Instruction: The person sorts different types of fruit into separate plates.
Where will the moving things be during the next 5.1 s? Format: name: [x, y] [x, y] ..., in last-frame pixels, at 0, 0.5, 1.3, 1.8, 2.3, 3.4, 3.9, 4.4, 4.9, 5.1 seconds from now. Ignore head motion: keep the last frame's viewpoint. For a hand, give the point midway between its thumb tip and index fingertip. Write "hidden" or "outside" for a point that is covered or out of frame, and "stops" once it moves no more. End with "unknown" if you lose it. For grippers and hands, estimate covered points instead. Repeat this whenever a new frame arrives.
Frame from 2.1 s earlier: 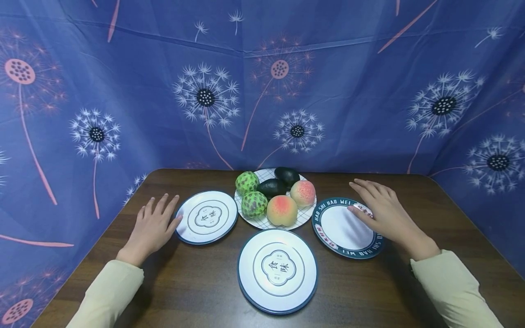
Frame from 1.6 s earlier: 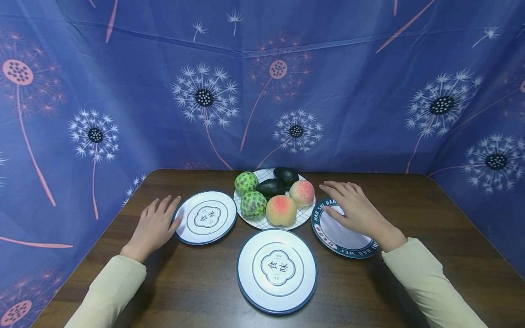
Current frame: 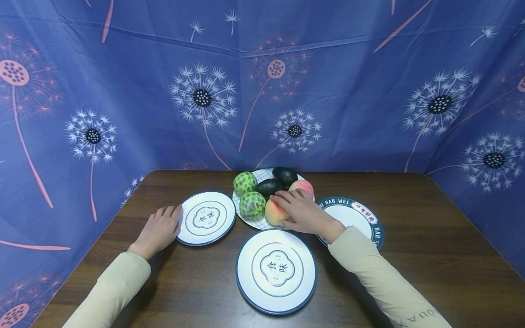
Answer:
large yellow-pink peach: [278, 211] [279, 211] [279, 211] [278, 208] [275, 201] [238, 201] [220, 208] [211, 216] [204, 222] [202, 223]
right hand: [280, 212] [280, 213] [280, 214] [279, 211] [277, 205] [239, 203] [222, 213] [211, 220] [203, 225] [202, 226]

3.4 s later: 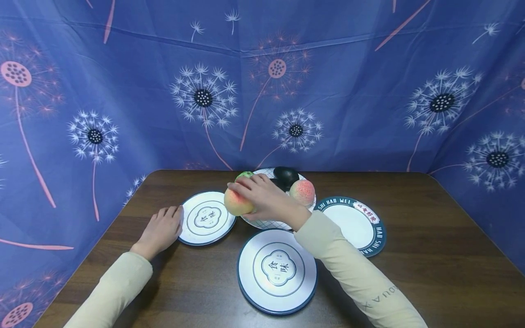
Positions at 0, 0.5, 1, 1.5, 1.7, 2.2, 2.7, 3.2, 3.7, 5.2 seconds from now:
large yellow-pink peach: [239, 200] [221, 208] [212, 216] [205, 222] stops
right hand: [240, 203] [223, 212] [212, 220] [204, 225] [203, 226] [202, 225] [204, 223] [216, 216] [229, 203] [294, 188]

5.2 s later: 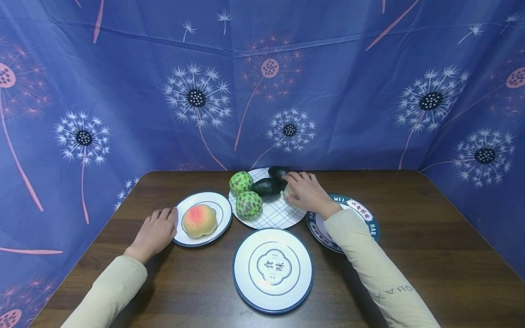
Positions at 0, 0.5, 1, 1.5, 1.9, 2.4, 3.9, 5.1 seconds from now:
small pink peach: [295, 193] [295, 193] [295, 193] [296, 192] [295, 192] [295, 191] [256, 181] [218, 188]
right hand: [289, 187] [294, 190] [296, 192] [296, 193] [296, 193] [296, 192] [255, 182] [218, 190]

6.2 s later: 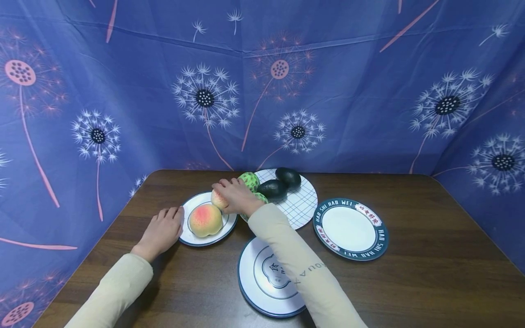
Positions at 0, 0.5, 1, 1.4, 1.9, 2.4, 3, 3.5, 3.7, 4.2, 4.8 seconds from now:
right hand: [221, 200] [219, 200] [216, 202] [218, 202] [217, 200] [219, 198] [228, 194] [245, 185] [254, 182] [272, 183] [275, 189]

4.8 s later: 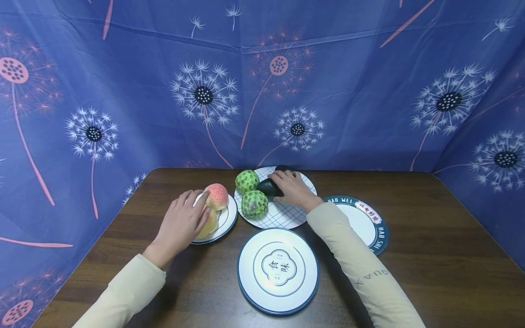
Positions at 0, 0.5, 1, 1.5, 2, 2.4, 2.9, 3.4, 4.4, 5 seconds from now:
dark green avocado: [270, 187] [270, 187] [270, 187] [271, 185] [275, 186] [279, 190] [281, 203] [279, 218] [273, 243] [269, 250]
left hand: [212, 203] [234, 219] [248, 231] [255, 242] [256, 247] stops
right hand: [275, 188] [277, 188] [277, 189] [277, 187] [282, 187] [284, 190] [288, 204] [285, 220] [279, 245] [275, 251]

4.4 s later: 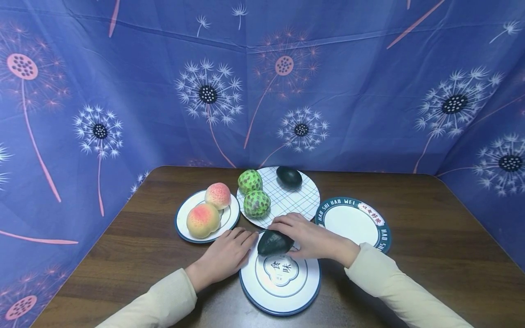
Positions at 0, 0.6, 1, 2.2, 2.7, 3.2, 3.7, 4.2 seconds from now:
right hand: [282, 244] [277, 250] [276, 251] [276, 248] [283, 237] [293, 216] [299, 201] [298, 188]

